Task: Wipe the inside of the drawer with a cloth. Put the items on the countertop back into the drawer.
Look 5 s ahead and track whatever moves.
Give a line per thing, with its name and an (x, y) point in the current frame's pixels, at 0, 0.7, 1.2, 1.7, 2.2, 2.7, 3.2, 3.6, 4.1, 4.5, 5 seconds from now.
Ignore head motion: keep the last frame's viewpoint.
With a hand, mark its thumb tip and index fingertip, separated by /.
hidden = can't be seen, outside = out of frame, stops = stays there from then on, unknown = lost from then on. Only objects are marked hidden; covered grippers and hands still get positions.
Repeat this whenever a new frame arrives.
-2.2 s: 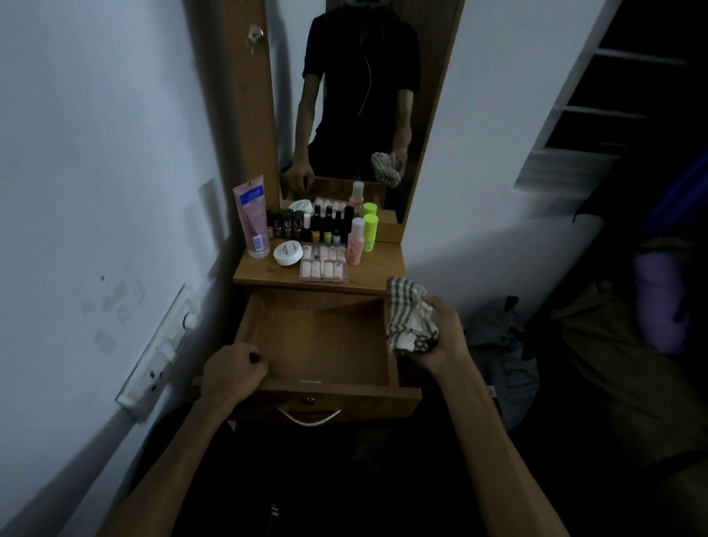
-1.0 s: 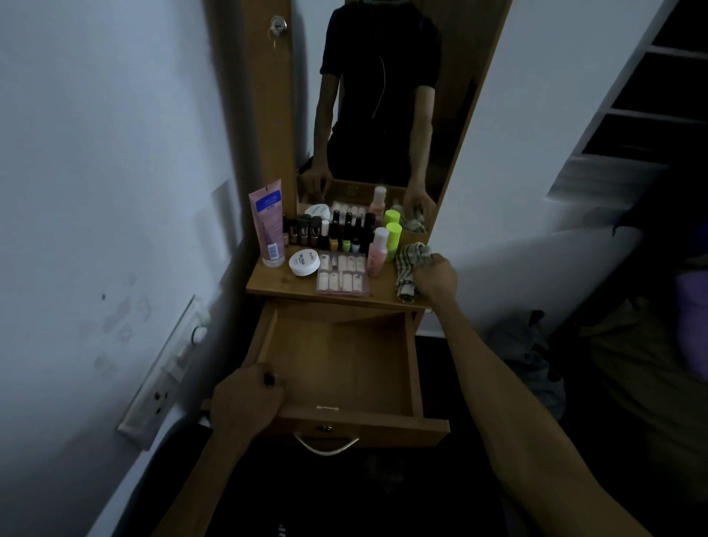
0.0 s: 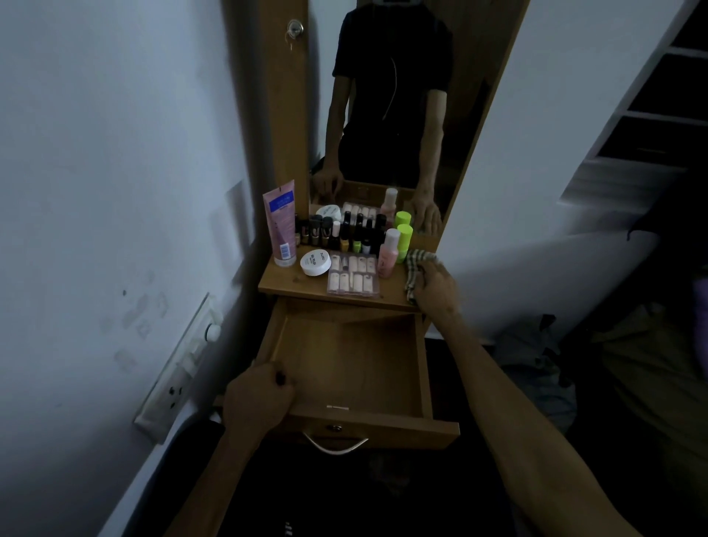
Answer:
clear box of press-on nails: (353, 276) (353, 276) (353, 276) (353, 276) (353, 276) (352, 278) (357, 293) (357, 317) (349, 348) stops
left hand: (290, 376)/(283, 378) (293, 379)/(284, 380) (292, 385)/(287, 388) (289, 384)/(281, 389) (337, 292)/(326, 284) (339, 292)/(338, 287) (333, 308)/(331, 299) (327, 331)/(327, 326) (321, 350)/(322, 348) (317, 351)/(322, 350) (325, 356)/(324, 349)
right hand: (419, 275)/(422, 261) (428, 279)/(422, 278) (382, 361)/(373, 364) (380, 298)/(378, 311) (372, 277)/(371, 287) (372, 280)/(370, 287) (375, 298)/(379, 305) (382, 332)/(385, 332) (368, 355)/(372, 356) (359, 356)/(368, 356) (364, 358)/(366, 364)

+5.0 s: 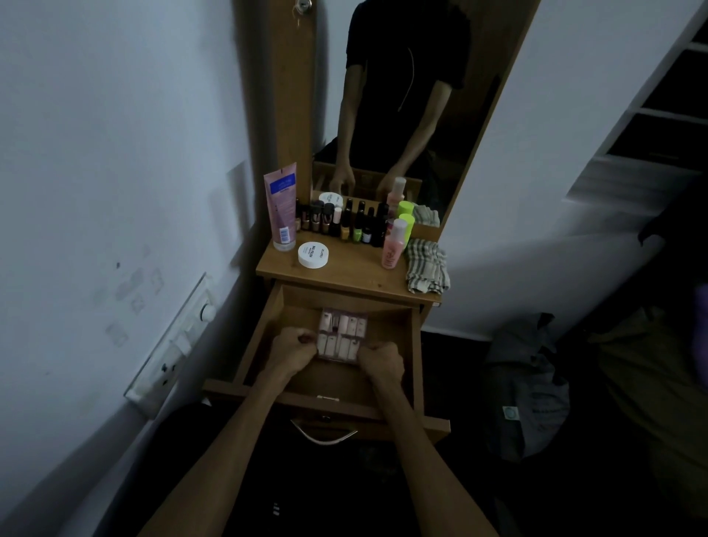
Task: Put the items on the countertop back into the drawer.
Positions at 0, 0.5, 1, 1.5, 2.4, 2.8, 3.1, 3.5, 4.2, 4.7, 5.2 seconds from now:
round white jar: (313, 254) (313, 254) (314, 250) (326, 263) (337, 367) stops
pink tube with blue label: (282, 207) (282, 207) (282, 207) (282, 207) (282, 207) (282, 207) (282, 207) (282, 207) (282, 208) (311, 316) (323, 374)
left hand: (320, 341)/(320, 335) (311, 319)/(314, 315) (328, 258)/(303, 242) (339, 278)/(315, 256) (339, 383)/(335, 354) (333, 378)/(331, 359) (339, 376)/(333, 356) (293, 270)/(291, 267) (271, 190)/(261, 192) (285, 298)/(279, 286) (294, 361)/(287, 371)
right hand: (359, 346)/(361, 352) (358, 326)/(358, 324) (357, 272)/(357, 270) (363, 282)/(360, 280) (349, 364)/(350, 364) (348, 372)/(349, 367) (351, 363)/(351, 362) (347, 322)/(344, 321) (346, 291)/(341, 293) (355, 324)/(347, 329) (357, 377)/(348, 374)

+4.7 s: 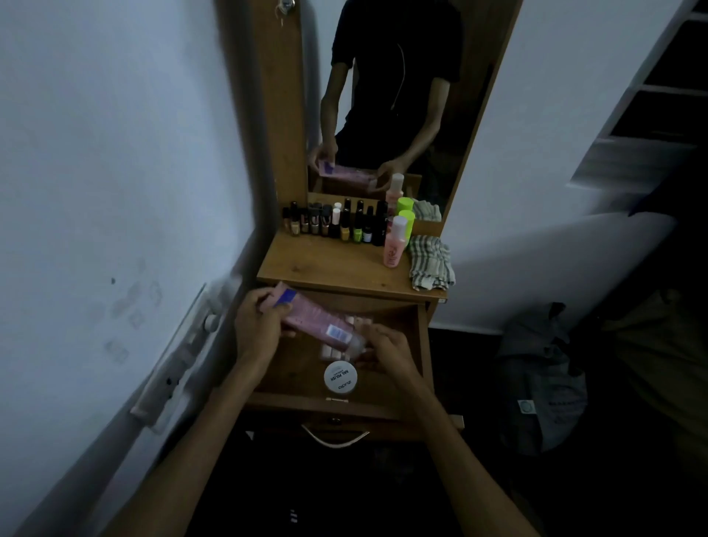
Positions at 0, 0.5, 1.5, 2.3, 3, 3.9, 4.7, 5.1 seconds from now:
pink tube with blue label: (314, 320) (330, 379) (344, 390) (370, 392) stops
pink bottle with pale cap: (395, 241) (395, 241) (395, 241) (395, 241) (396, 232) (384, 253) (389, 322) (395, 310)
neon green bottle: (407, 225) (407, 225) (407, 225) (407, 225) (407, 225) (408, 230) (412, 321) (414, 312)
left hand: (287, 303)/(280, 291) (300, 367)/(293, 377) (314, 373)/(318, 382) (332, 372)/(338, 371) (411, 223)/(388, 225) (390, 242)/(378, 236) (400, 309)/(390, 307) (403, 305)/(394, 301)
right hand: (360, 326)/(352, 331) (364, 380)/(356, 377) (379, 379)/(374, 383) (377, 357)/(373, 356) (417, 237)/(418, 235) (410, 223)/(414, 222) (406, 313)/(418, 310) (409, 308)/(414, 318)

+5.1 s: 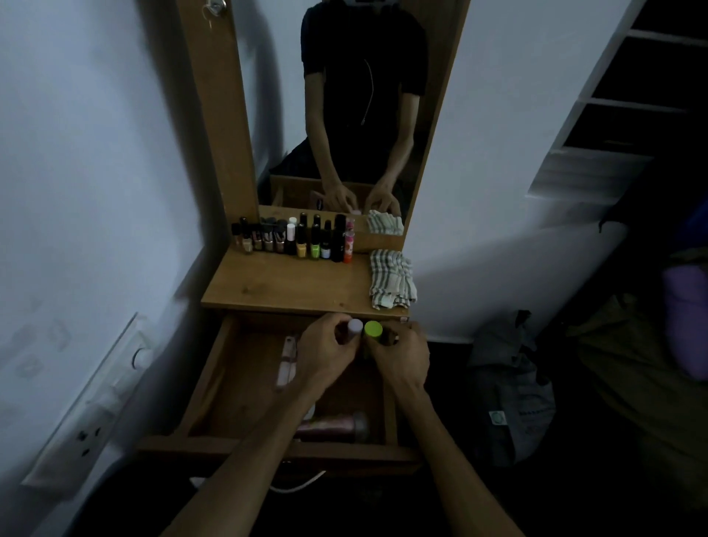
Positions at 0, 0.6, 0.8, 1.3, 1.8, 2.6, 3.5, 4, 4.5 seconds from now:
pink bottle with pale cap: (354, 332) (350, 333) (346, 340) (344, 365) stops
black cosmetic tube: (337, 242) (337, 242) (337, 242) (337, 242) (337, 242) (337, 242) (343, 244) (352, 285) (356, 353)
slim pink and orange tube: (348, 246) (348, 246) (348, 246) (348, 246) (348, 246) (348, 246) (354, 246) (367, 289) (371, 350)
left hand: (362, 327)/(353, 322) (359, 334)/(351, 325) (357, 338)/(349, 333) (346, 365)/(346, 348) (349, 379)/(344, 356) (331, 256)/(326, 250) (352, 248)/(341, 235) (363, 292)/(356, 273) (368, 363)/(366, 344)
right hand: (368, 330)/(374, 340) (368, 332)/(376, 330) (376, 340)/(380, 328) (383, 335)/(387, 336) (382, 320)/(382, 315) (357, 246)/(358, 249) (357, 242)/(359, 237) (368, 282)/(373, 277) (370, 345)/(376, 335)

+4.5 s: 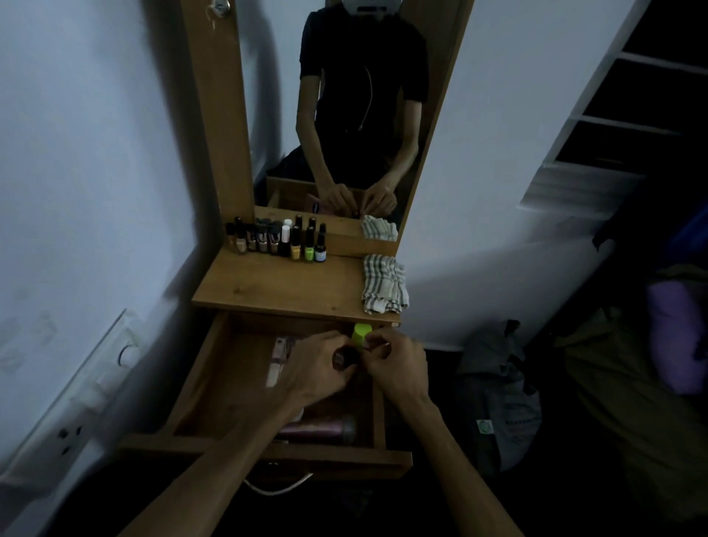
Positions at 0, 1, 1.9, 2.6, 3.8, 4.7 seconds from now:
green nail polish with black cap: (309, 249) (309, 249) (309, 249) (312, 233) (332, 256) (352, 348)
pale blue nail polish with black cap: (320, 251) (320, 251) (320, 251) (318, 248) (341, 273) (362, 362)
left hand: (358, 367)/(357, 348) (356, 355)/(353, 333) (308, 229)/(300, 216) (314, 233)/(306, 224) (340, 253)/(328, 247) (359, 346)/(350, 341)
right hand: (360, 349)/(367, 340) (367, 350)/(366, 339) (329, 242)/(328, 251) (324, 236)/(325, 241) (348, 257)/(347, 263) (360, 347)/(369, 347)

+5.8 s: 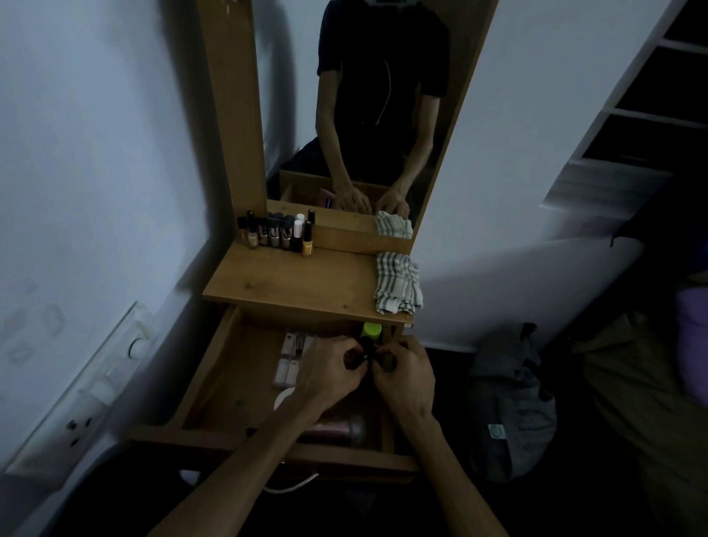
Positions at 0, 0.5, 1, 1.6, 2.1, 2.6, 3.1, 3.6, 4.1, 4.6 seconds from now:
dark nail polish with white cap: (298, 236) (298, 236) (298, 236) (300, 224) (307, 225) (326, 245) (357, 311) (368, 352) (358, 367) (364, 375)
yellow nail polish with black cap: (308, 242) (308, 242) (308, 242) (306, 240) (312, 243) (333, 264) (366, 337) (377, 376) stops
left hand: (370, 363)/(364, 355) (319, 281)/(315, 279) (299, 227)/(295, 222) (300, 215)/(294, 218) (310, 214)/(301, 222) (330, 244)/(321, 241) (362, 310)/(353, 308) (374, 352)/(364, 353) (365, 367)/(358, 365) (370, 375)/(363, 369)
right hand: (373, 361)/(378, 355) (348, 286)/(348, 284) (316, 235)/(317, 246) (306, 222)/(311, 230) (313, 223)/(320, 225) (334, 245)/(341, 248) (368, 315)/(373, 315) (377, 356)/(385, 355) (371, 368)/(380, 366) (374, 371)/(382, 367)

